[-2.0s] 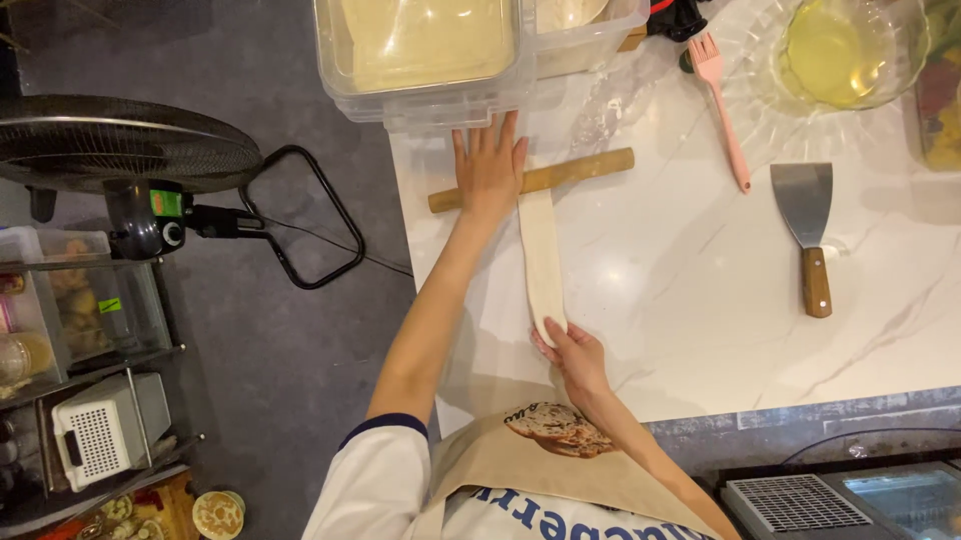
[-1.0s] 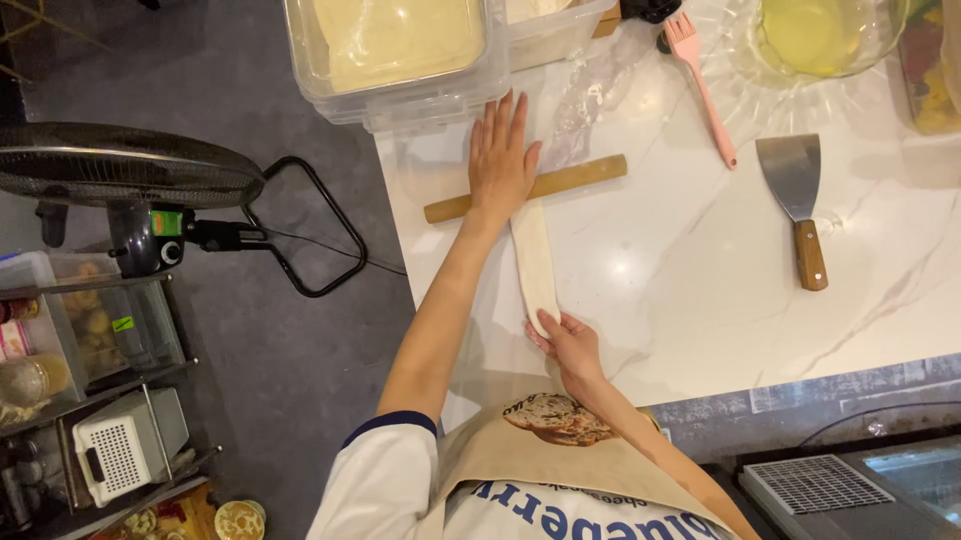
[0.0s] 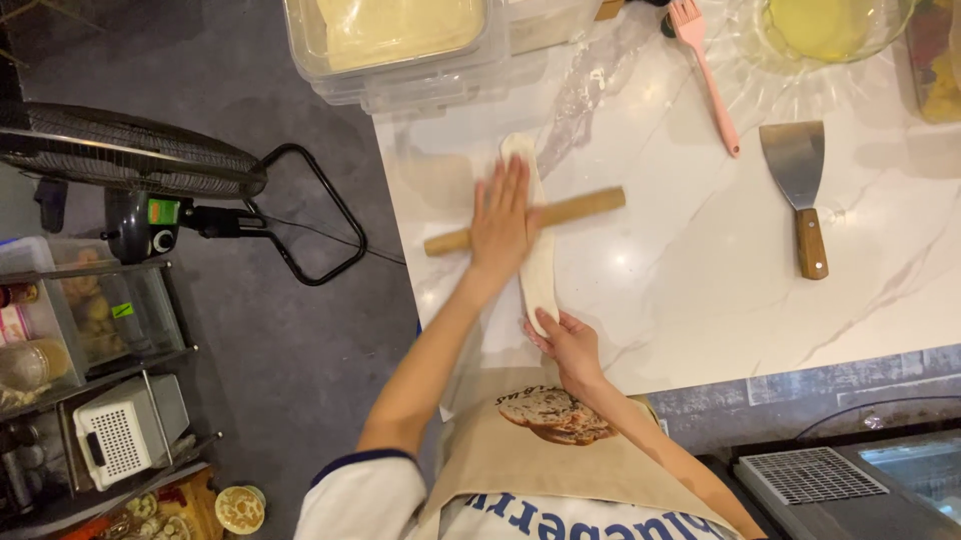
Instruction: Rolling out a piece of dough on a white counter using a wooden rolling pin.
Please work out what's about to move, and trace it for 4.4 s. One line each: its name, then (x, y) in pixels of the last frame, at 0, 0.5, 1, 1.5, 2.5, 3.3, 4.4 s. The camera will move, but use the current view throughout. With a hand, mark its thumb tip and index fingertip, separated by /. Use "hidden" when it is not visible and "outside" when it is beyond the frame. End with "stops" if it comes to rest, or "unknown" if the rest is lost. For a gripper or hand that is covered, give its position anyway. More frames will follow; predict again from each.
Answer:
wooden rolling pin: (526, 222) (529, 197) (534, 216) (527, 184) (520, 166) stops
left hand: (539, 211)/(522, 163) (518, 217)/(529, 187) (539, 225)/(543, 192) (537, 198)/(538, 171) (532, 179)/(533, 154) (532, 181)/(535, 156) (538, 176)/(541, 142)
right hand: (540, 314)/(535, 310) (543, 315)/(538, 314) (543, 306)/(538, 306) (547, 303)/(542, 301) (554, 326)/(547, 322) (550, 352)/(545, 350) (551, 356)/(545, 361)

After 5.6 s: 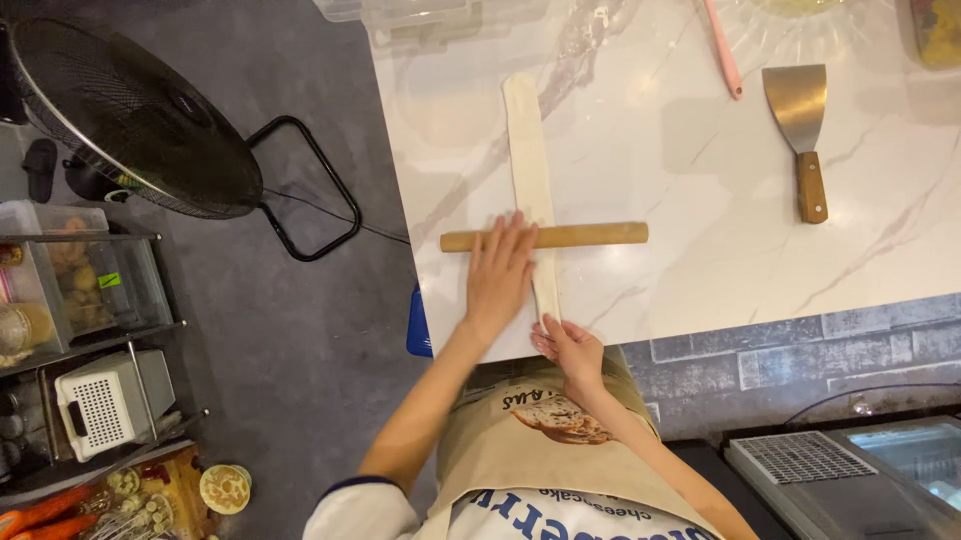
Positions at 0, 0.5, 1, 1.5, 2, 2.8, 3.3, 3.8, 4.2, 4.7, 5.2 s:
wooden rolling pin: (544, 237) (547, 160) (540, 141) (540, 235) (541, 205) (532, 193) (538, 256) (539, 261) (539, 277) (509, 184) (487, 68)
left hand: (530, 261)/(532, 221) (512, 181)/(532, 154) (550, 84)/(548, 46) (540, 271)/(543, 230) (512, 226)/(527, 197) (534, 153)/(530, 110) (535, 289)/(550, 249) (522, 280)/(543, 252) (517, 299)/(542, 278) (494, 205)/(501, 180) (475, 96)/(477, 57)
right hand: (549, 318)/(543, 323) (548, 319)/(542, 324) (548, 319)/(541, 325) (547, 319)/(541, 325) (551, 320)/(543, 320) (551, 322)/(543, 327) (559, 310)/(545, 326) (551, 320)/(548, 308) (542, 360)/(546, 324) (589, 255)/(590, 235) (597, 227)/(599, 201)

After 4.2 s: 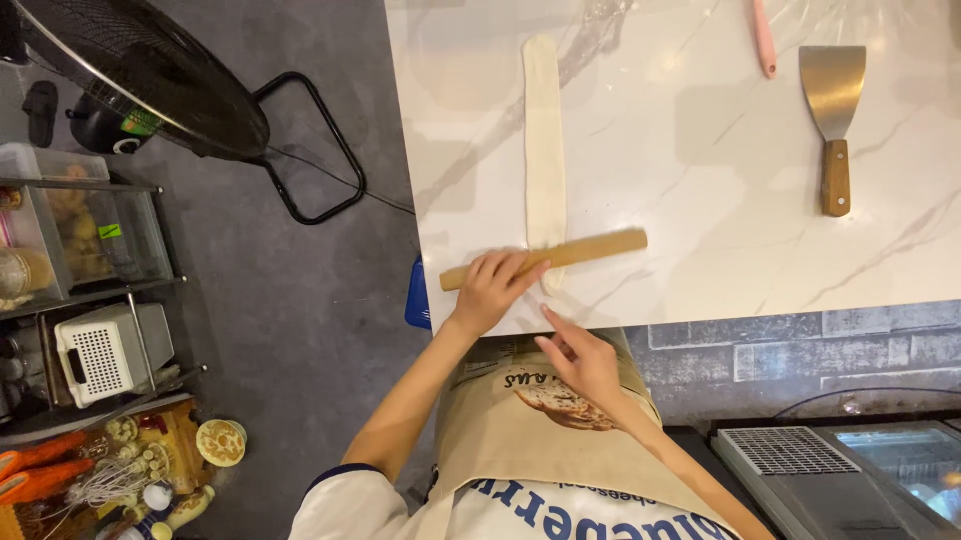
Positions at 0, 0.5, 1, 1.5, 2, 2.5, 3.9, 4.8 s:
wooden rolling pin: (544, 260) (518, 161) (501, 34) outside outside (570, 5) hidden outside
long strip of dough: (545, 168) (545, 168) (545, 168) (545, 168) (545, 168) (545, 168) (550, 145) (550, 143)
left hand: (518, 281)/(545, 260) (499, 182)/(508, 156) (485, 65)/(490, 22) (513, 35)/outside (533, 44)/(523, 5) (516, 61)/(515, 29) (556, 257)/(559, 217) (525, 253)/(553, 207)
right hand: (541, 343)/(546, 308) (595, 239)/(598, 219) (605, 211)/(609, 184) (601, 9)/outside (576, 6)/outside (632, 40)/(639, 24) (568, 242)/(570, 231) (563, 222)/(551, 219)

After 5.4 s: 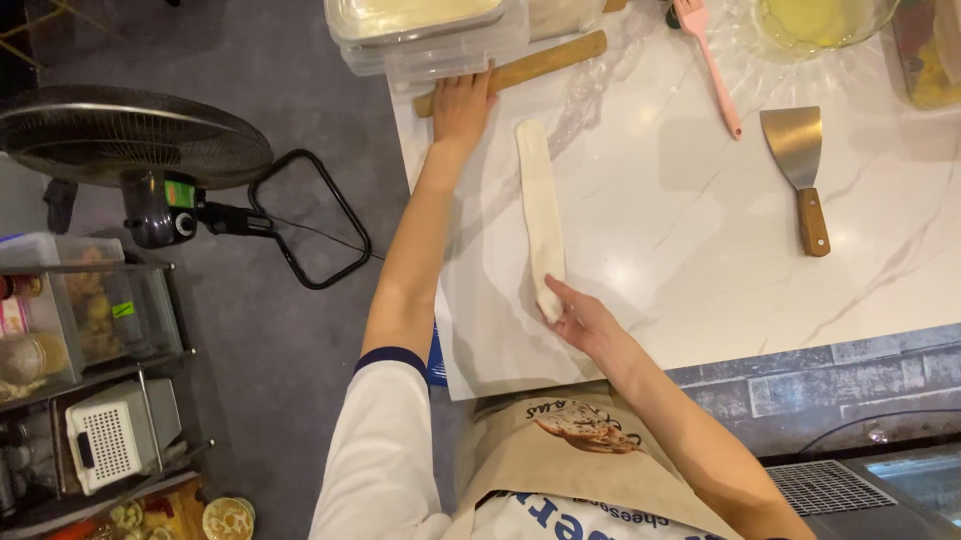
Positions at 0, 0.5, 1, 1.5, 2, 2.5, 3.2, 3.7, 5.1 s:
wooden rolling pin: (510, 75) (528, 174) (530, 191) (531, 218) (528, 181) (528, 192) (531, 240) (530, 261) (529, 264)
left hand: (496, 97)/(489, 57) (505, 197)/(507, 169) (533, 149)/(522, 110) (532, 231)/(523, 198) (525, 198)/(517, 174) (529, 192)/(523, 169) (559, 253)/(548, 213) (547, 291)/(540, 252) (543, 253)/(536, 208)
right hand: (553, 276)/(543, 283) (561, 293)/(551, 300) (556, 299)/(550, 308) (558, 301)/(548, 307) (562, 300)/(551, 306) (552, 310)/(544, 318) (557, 311)/(549, 314) (554, 315)/(549, 322) (549, 318)/(543, 323)

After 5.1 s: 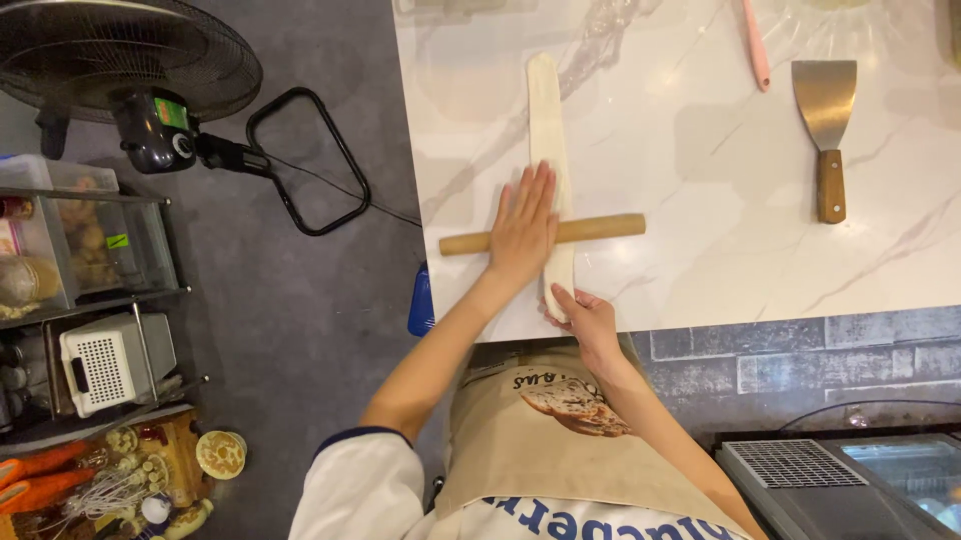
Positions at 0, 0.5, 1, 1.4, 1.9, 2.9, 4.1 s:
wooden rolling pin: (542, 234) (552, 192) (547, 165) (547, 220) (548, 270) (565, 214) (547, 182)
left hand: (555, 219)/(553, 171) (542, 211)/(541, 185) (585, 104)/(582, 58) (591, 195)/(561, 153) (534, 286)/(532, 251) (581, 168)/(563, 122) (571, 192)/(570, 163)
right hand: (556, 288)/(548, 293) (556, 289)/(548, 295) (555, 291)/(548, 297) (559, 294)/(551, 301) (555, 297)/(550, 301) (554, 299)/(547, 304) (555, 305)/(549, 313)

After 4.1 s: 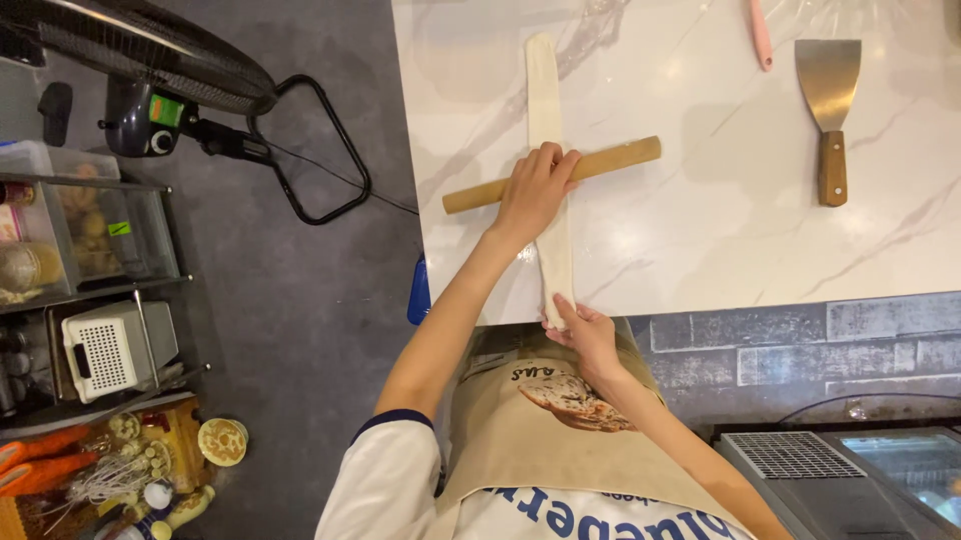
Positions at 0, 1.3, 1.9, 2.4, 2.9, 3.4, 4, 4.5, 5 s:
wooden rolling pin: (553, 175) (562, 275) (549, 184) (548, 153) (542, 101) (557, 215) (550, 134) (536, 70) (556, 242)
left hand: (576, 186)/(576, 157) (521, 287)/(532, 259) (513, 210)/(523, 183) (513, 127)/(509, 84) (504, 120)/(505, 91) (522, 228)/(515, 192) (511, 182)/(502, 139) (512, 90)/(488, 78) (534, 263)/(519, 233)
right hand: (558, 300)/(551, 308) (608, 331)/(595, 321) (602, 225)/(608, 179) (589, 119)/(598, 61) (606, 110)/(598, 79) (611, 223)/(620, 176) (599, 177)/(611, 125) (605, 77)/(599, 23) (608, 253)/(608, 215)

